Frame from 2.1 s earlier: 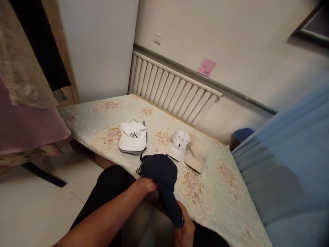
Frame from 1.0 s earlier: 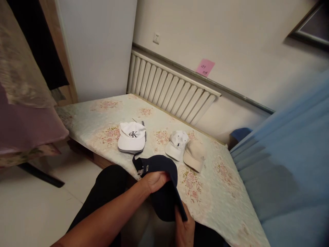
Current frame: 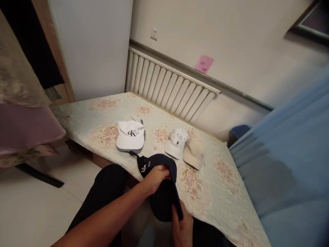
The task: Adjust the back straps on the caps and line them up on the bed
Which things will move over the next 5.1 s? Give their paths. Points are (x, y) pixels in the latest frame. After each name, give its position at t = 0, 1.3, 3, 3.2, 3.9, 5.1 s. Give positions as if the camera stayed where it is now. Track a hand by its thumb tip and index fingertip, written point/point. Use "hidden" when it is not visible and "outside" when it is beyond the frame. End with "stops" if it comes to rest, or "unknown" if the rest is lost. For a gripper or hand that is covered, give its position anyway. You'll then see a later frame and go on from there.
navy baseball cap: (162, 185) (170, 180) (176, 211) (175, 212) (176, 207) (172, 221)
left hand: (175, 172)/(176, 171) (161, 163)/(170, 165) (167, 170)/(172, 174) (170, 176)/(172, 177) (177, 180)/(179, 178) (186, 198)/(185, 190)
right hand: (174, 206)/(174, 195) (182, 199)/(177, 195) (205, 216)/(206, 199) unknown

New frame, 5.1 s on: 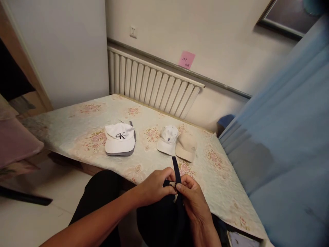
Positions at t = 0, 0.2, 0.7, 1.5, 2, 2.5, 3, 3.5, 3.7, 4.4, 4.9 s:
navy baseball cap: (162, 215) (162, 217) (160, 215) (154, 209) (153, 202) (151, 205) stops
left hand: (176, 191)/(174, 184) (175, 194)/(174, 188) (172, 188)/(171, 183) (162, 173)/(162, 171) (162, 163)/(162, 162) (158, 164)/(159, 164) (159, 164)/(159, 165) (159, 166)/(161, 165) (159, 166)/(161, 165) (164, 174)/(163, 171) (165, 178)/(164, 174)
right hand: (178, 185)/(182, 187) (176, 186)/(181, 187) (179, 187)/(179, 182) (176, 180)/(175, 186) (174, 172)/(173, 175) (170, 171)/(172, 179) (170, 173)/(172, 180) (169, 173)/(172, 181) (169, 173)/(172, 181) (165, 173)/(166, 180) (164, 176)/(163, 175)

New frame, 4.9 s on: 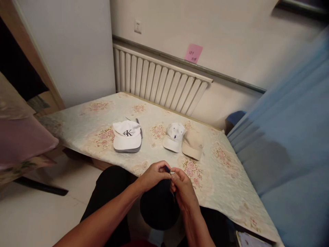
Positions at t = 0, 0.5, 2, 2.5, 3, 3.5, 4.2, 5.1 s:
navy baseball cap: (159, 203) (161, 202) (166, 174) (165, 175) stops
left hand: (172, 176)/(171, 171) (175, 171)/(173, 164) (175, 159)/(172, 164) (171, 164)/(168, 166) (168, 165)/(166, 167) (167, 168)/(164, 168) (167, 170)/(164, 171) (169, 167)/(164, 170)
right hand: (172, 173)/(170, 172) (170, 173)/(171, 166) (176, 165)/(174, 162) (176, 167)/(174, 163) (178, 168)/(175, 164) (178, 172)/(174, 165) (175, 171)/(173, 168) (175, 170)/(174, 168)

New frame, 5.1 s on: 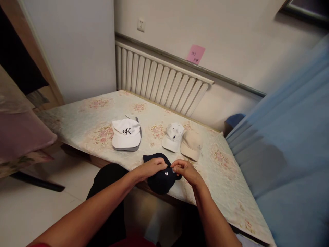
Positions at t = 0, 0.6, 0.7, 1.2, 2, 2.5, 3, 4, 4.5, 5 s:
left hand: (167, 167)/(163, 170) (167, 171)/(163, 171) (166, 171)/(163, 171) (166, 170)/(163, 171) (164, 175)/(165, 170) (165, 178)/(163, 173) (164, 176)/(163, 172) stops
right hand: (173, 170)/(172, 168) (173, 170)/(171, 169) (174, 170)/(171, 169) (169, 174)/(166, 170) (172, 170)/(174, 168) (172, 172)/(172, 171) (171, 172)/(172, 171) (168, 174)/(168, 172) (170, 172)/(171, 174) (170, 174)/(170, 173)

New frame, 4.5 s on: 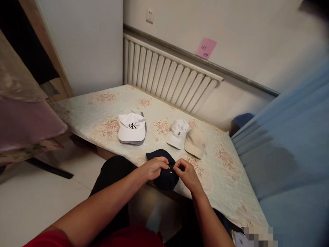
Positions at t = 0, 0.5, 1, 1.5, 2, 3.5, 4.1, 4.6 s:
right hand: (175, 167)/(176, 169) (175, 169)/(175, 168) (175, 170)/(175, 169) (174, 171)/(173, 170) (174, 173)/(170, 174) (176, 173)/(173, 168) (175, 173)/(171, 170) (174, 173)/(171, 170)

